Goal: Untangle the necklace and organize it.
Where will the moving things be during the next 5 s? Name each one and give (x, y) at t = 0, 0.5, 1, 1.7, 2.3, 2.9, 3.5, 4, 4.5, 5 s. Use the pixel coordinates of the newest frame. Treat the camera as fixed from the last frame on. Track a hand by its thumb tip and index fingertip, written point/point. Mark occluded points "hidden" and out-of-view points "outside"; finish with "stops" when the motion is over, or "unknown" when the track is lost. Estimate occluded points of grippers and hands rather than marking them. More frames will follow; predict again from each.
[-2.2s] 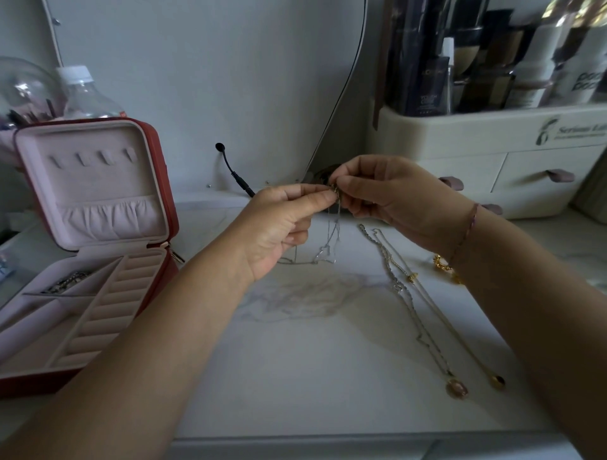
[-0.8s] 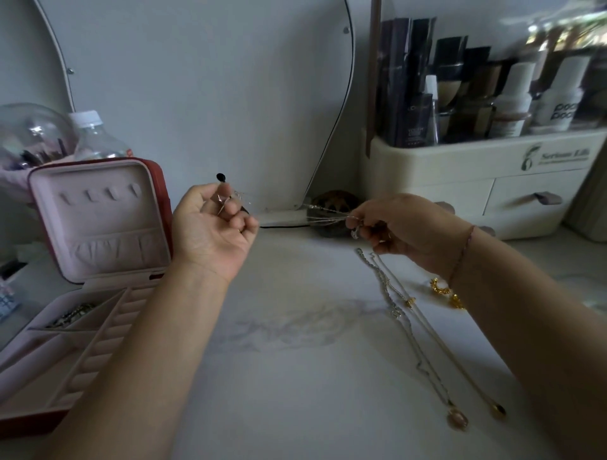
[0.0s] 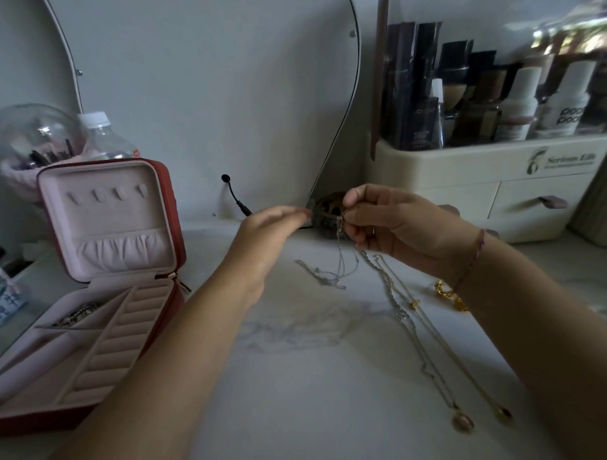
tangled thin silver necklace: (338, 256) (340, 255) (333, 261) (333, 252) (332, 251) (333, 262) stops
left hand: (306, 213)/(313, 215) (337, 228)/(340, 225) (332, 241)/(340, 240) (313, 209)/(322, 211) (310, 216)/(325, 219) (330, 228)/(336, 228) (332, 235)/(336, 232) (332, 237)/(336, 237) (327, 232)/(335, 235) (338, 234)/(337, 231)
right hand: (343, 218)/(344, 206) (344, 219)/(346, 215) (339, 225)/(338, 223) (345, 224)/(331, 223) (347, 208)/(340, 216) (336, 230)/(332, 247) (329, 225)/(335, 233) (326, 231)/(335, 239) (339, 228)/(334, 226) (342, 228)/(336, 224)

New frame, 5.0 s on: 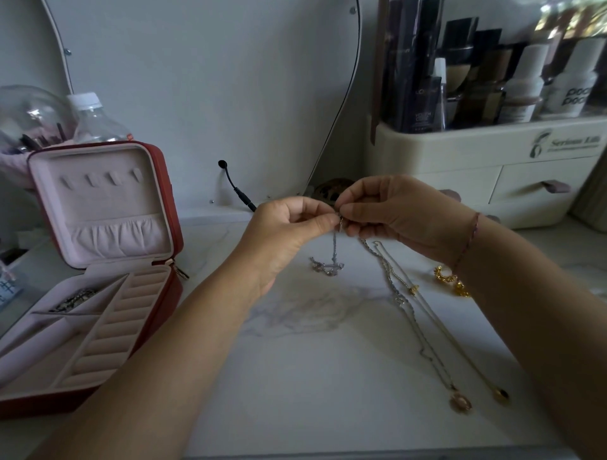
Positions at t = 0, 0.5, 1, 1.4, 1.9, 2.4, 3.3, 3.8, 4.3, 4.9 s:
left hand: (338, 219)/(336, 216) (326, 218)/(336, 220) (323, 218)/(334, 223) (325, 216)/(333, 221) (325, 211)/(328, 214) (328, 210)/(330, 211) (336, 216)/(342, 213) (330, 215)/(338, 216) (329, 211)/(336, 214) (325, 199)/(323, 205)
right hand: (341, 213)/(336, 209) (338, 220)/(332, 214) (331, 227)/(327, 217) (338, 211)/(331, 211) (336, 208)/(333, 205) (332, 212)/(336, 210) (339, 201)/(339, 202) (341, 198)/(343, 198) (341, 200)/(343, 198) (341, 196)/(333, 194)

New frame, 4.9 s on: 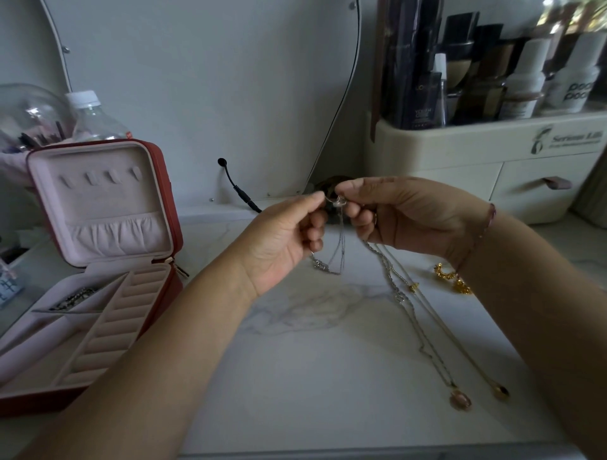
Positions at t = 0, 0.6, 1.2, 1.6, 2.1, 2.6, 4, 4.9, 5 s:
tangled thin silver necklace: (340, 239) (339, 243) (329, 251) (327, 247) (328, 226) (318, 229) (332, 233) (316, 244) (321, 247)
left hand: (324, 196)/(322, 203) (341, 212)/(344, 211) (331, 219)/(328, 226) (336, 210)/(338, 215) (310, 181)/(306, 209) (260, 166)/(265, 200) (350, 214)/(341, 185) (320, 190)/(316, 189) (328, 195)/(317, 191)
right hand: (341, 193)/(333, 191) (342, 193)/(347, 194) (333, 212)/(326, 216) (332, 220)/(328, 219) (346, 190)/(348, 190) (343, 173)/(374, 199) (371, 135)/(317, 177) (323, 211)/(321, 208) (318, 219)/(327, 208)

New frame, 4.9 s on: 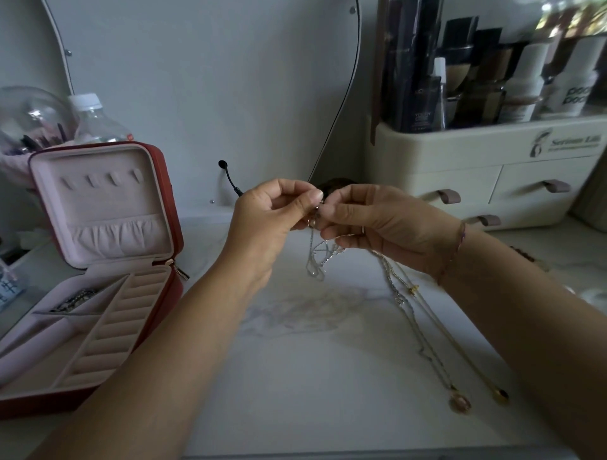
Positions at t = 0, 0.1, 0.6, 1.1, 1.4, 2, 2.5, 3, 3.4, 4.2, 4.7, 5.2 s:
tangled thin silver necklace: (316, 247) (321, 250) (323, 239) (320, 237) (319, 237) (321, 244) (327, 242) (324, 248) (325, 250) (332, 253) stops
left hand: (320, 193)/(316, 191) (328, 198)/(318, 193) (308, 186)/(303, 185) (310, 185)/(296, 180) (310, 192)/(302, 180) (328, 203)/(319, 191) (323, 199)/(329, 211) (331, 210)/(331, 213) (333, 216)/(337, 220) (341, 221)/(343, 219) (336, 217)/(343, 220) (333, 224)/(343, 224)
right hand: (323, 214)/(321, 211) (318, 221)/(327, 210) (328, 213)/(323, 205) (335, 204)/(333, 198) (332, 207)/(330, 197) (327, 211)/(315, 216) (336, 197)/(334, 194) (335, 197)/(331, 194) (332, 201)/(328, 198) (332, 201)/(326, 199) (334, 198)/(330, 195) (331, 202)/(327, 199)

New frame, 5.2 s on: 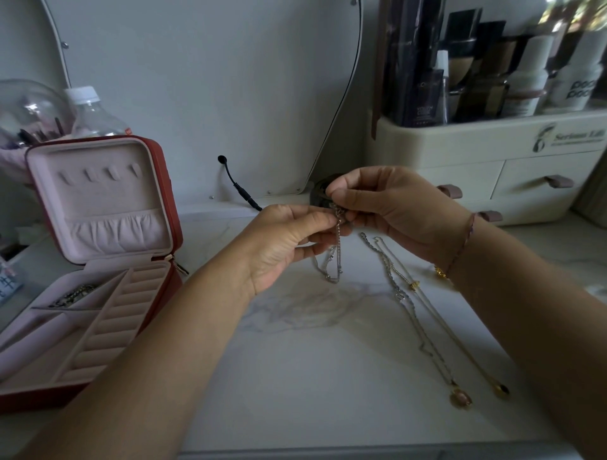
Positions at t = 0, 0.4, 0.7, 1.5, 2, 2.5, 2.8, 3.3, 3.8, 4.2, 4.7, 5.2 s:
tangled thin silver necklace: (336, 247) (338, 249) (330, 249) (328, 244) (327, 248) (322, 199) (331, 183) (346, 224) (336, 248) (336, 239) (333, 244) (335, 244)
left hand: (333, 219)/(344, 219) (338, 225)/(345, 222) (335, 217)/(339, 217) (326, 212)/(329, 209) (326, 212)/(329, 222) (256, 178)/(260, 182) (230, 186)/(233, 192) (279, 189)/(290, 202) (323, 191)/(330, 203) (307, 181)/(312, 180) (330, 194)/(335, 203) (327, 213)/(335, 208)
right hand: (332, 197)/(328, 194) (332, 197)/(328, 195) (333, 200)/(329, 201) (330, 211)/(329, 212) (331, 205)/(335, 217) (372, 186)/(362, 188) (390, 165)/(385, 166) (347, 169)/(338, 175) (322, 211)/(323, 206) (329, 206)/(334, 206) (332, 196)/(322, 196) (345, 173)/(336, 179)

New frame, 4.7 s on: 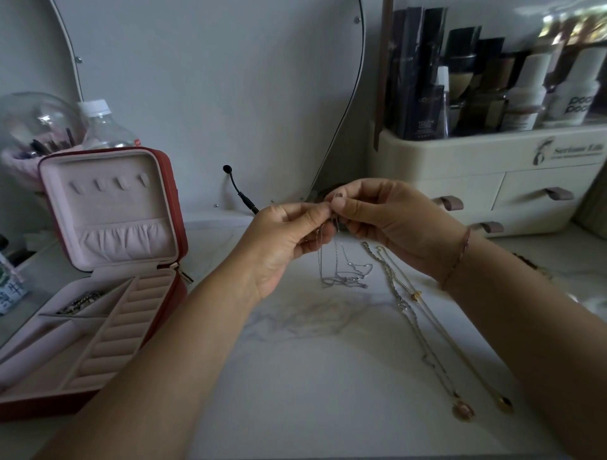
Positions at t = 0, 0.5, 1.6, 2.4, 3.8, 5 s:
tangled thin silver necklace: (336, 254) (338, 254) (336, 247) (319, 190) (306, 270) (322, 270)
left hand: (333, 206)/(338, 214) (330, 223)/(338, 219) (338, 222)/(344, 227) (282, 208)/(284, 215) (299, 247)/(296, 244) (307, 273)/(306, 275)
right hand: (335, 208)/(325, 207) (348, 185)/(339, 190) (365, 161)/(354, 165) (460, 87)/(444, 80) (341, 246)/(333, 244) (326, 252)/(320, 250)

